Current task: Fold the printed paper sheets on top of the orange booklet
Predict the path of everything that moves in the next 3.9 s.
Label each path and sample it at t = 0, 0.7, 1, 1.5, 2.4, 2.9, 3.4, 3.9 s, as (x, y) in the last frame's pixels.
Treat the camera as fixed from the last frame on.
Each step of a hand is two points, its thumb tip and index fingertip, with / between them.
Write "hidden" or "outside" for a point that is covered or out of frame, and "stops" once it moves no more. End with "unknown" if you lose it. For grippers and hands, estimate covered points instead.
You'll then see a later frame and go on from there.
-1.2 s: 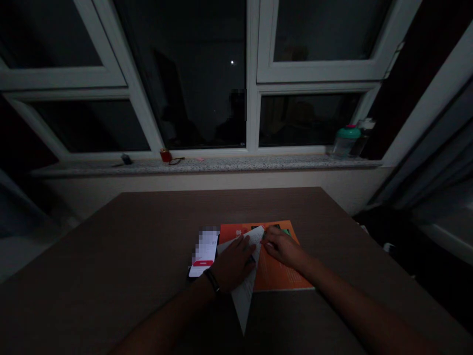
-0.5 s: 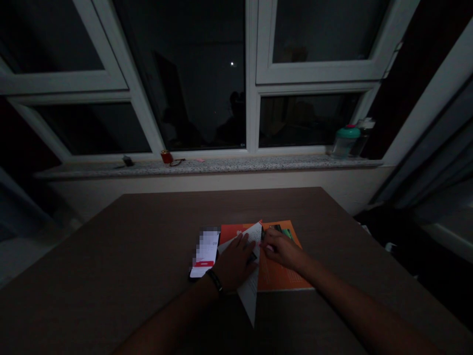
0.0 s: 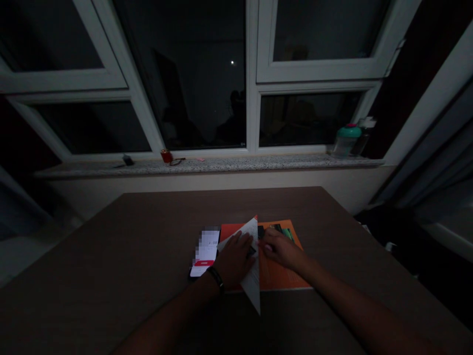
printed white paper sheet: (245, 256) (245, 254) (245, 250) (244, 249) (243, 246) (241, 242) (238, 239) (237, 238)
left hand: (253, 257)/(255, 239) (256, 265)/(255, 241) (259, 266)/(254, 238) (262, 273)/(253, 236) (250, 253)/(254, 240) (247, 254)/(252, 238) (254, 260)/(249, 235) (254, 265)/(251, 238)
right hand: (267, 249)/(262, 251) (263, 252)/(258, 254) (260, 254)/(254, 254) (264, 262)/(258, 267) (264, 266)/(256, 272) (260, 255)/(255, 259) (264, 266)/(256, 269) (266, 274)/(258, 276)

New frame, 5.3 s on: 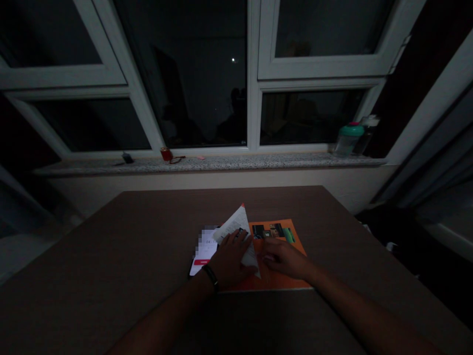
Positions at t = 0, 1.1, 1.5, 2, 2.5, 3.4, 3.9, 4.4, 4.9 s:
printed white paper sheet: (239, 239) (244, 243) (247, 246) (264, 253) (264, 253) (262, 252) (263, 250) (262, 251) (258, 254)
small pink tool: (267, 256) (267, 252) (268, 247) (276, 240) (276, 244) (268, 246) (275, 239) (287, 229) (286, 229)
left hand: (256, 272)/(254, 239) (259, 276)/(259, 244) (254, 262)/(259, 244) (255, 273)/(269, 256) (243, 245)/(241, 233) (259, 262)/(259, 230) (259, 258)/(255, 228) (255, 261)/(254, 254) (253, 263)/(257, 248)
right hand: (268, 260)/(261, 260) (268, 254)/(262, 256) (268, 250)/(265, 249) (273, 242)/(273, 241) (275, 246)/(273, 245) (261, 247)/(269, 248) (269, 239)/(275, 238) (282, 228)/(286, 228) (283, 232)/(282, 229)

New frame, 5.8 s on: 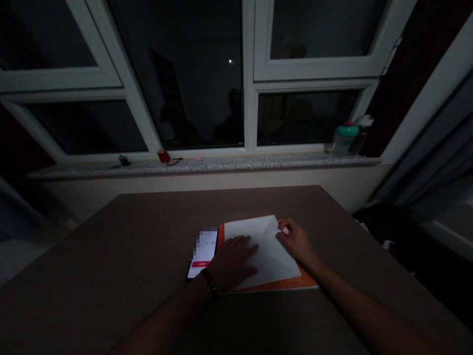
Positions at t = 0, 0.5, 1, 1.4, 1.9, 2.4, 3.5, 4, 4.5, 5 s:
small pink tool: (285, 231) (284, 232) (273, 236) (284, 226) (275, 229) (268, 235) (275, 232) (265, 236) (267, 236) (266, 240)
left hand: (256, 271)/(259, 248) (256, 270)/(260, 249) (252, 264)/(262, 253) (257, 272)/(260, 252) (261, 280)/(263, 251) (255, 261)/(250, 228) (262, 275)/(264, 249) (251, 261)/(255, 238) (251, 259)/(260, 245) (250, 255)/(253, 240)
right hand: (282, 235)/(280, 231) (281, 238)/(279, 233) (269, 240)/(269, 233) (280, 225)/(280, 225) (269, 233)/(271, 226) (267, 239)/(264, 231) (270, 234)/(270, 230) (264, 242)/(261, 234) (268, 239)/(264, 234) (267, 249)/(261, 239)

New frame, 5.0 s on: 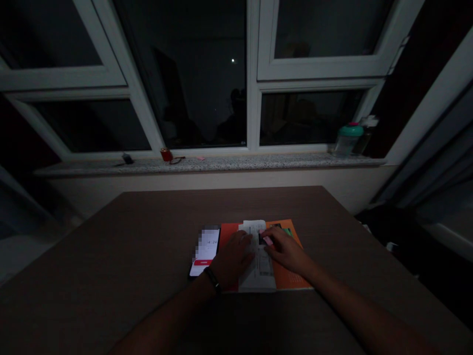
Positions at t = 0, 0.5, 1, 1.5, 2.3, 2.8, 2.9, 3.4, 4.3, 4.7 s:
left hand: (252, 255)/(255, 239) (251, 253)/(248, 235) (250, 254)/(247, 239) (244, 252)/(246, 236) (249, 264)/(248, 242) (250, 269)/(247, 243) (250, 269)/(247, 243) (249, 269)/(246, 242) (249, 269)/(251, 243) (249, 266)/(252, 243)
right hand: (268, 248)/(263, 239) (268, 249)/(260, 239) (267, 248)/(256, 237) (264, 250)/(254, 238) (264, 249)/(256, 239) (272, 237)/(269, 240) (272, 238)/(269, 241) (269, 244)/(268, 242) (267, 245)/(268, 240) (269, 239)/(268, 238)

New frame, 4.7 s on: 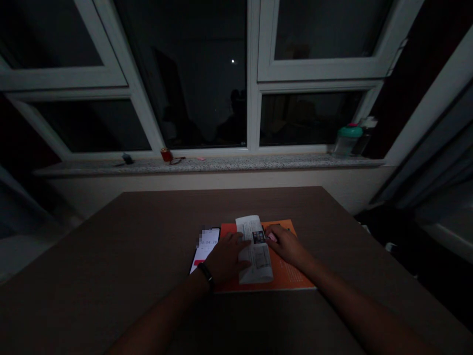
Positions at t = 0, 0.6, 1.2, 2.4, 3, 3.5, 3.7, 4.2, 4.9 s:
small pink tool: (272, 237) (273, 238) (271, 239) (269, 238) (270, 252) (269, 241) (270, 245) (273, 259) (271, 252)
left hand: (249, 266)/(252, 243) (249, 275)/(254, 245) (248, 275)/(261, 254) (248, 265)/(262, 253) (249, 264)/(262, 254) (250, 264)/(259, 247) (248, 264)/(258, 248) stops
right hand: (268, 239)/(268, 238) (269, 243)/(267, 238) (270, 243)/(266, 238) (267, 241)/(270, 240) (270, 259)/(274, 254) (268, 245)/(271, 242) (268, 249)/(273, 246) (273, 267)/(279, 260) (269, 257)/(276, 254)

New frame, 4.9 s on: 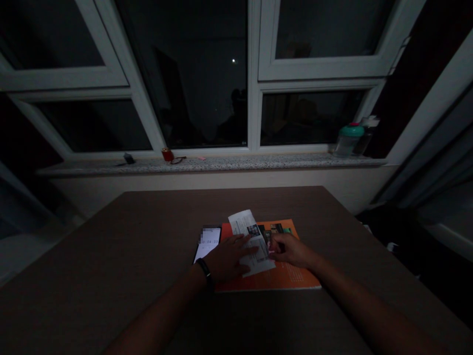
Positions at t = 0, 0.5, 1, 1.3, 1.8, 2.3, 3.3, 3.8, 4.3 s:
left hand: (246, 272)/(258, 250) (247, 270)/(258, 250) (249, 269)/(258, 250) (251, 273)/(258, 250) (252, 270)/(257, 253) (255, 271)/(259, 252) (257, 271)/(262, 253) (256, 268)/(260, 261) (256, 263)/(260, 261)
right hand: (270, 256)/(277, 253) (268, 250)/(273, 248) (273, 264)/(280, 257) (271, 260)/(277, 255) (267, 253)/(273, 250) (263, 253)/(270, 252) (267, 249)/(267, 248) (267, 252)/(265, 252) (267, 259)/(265, 259)

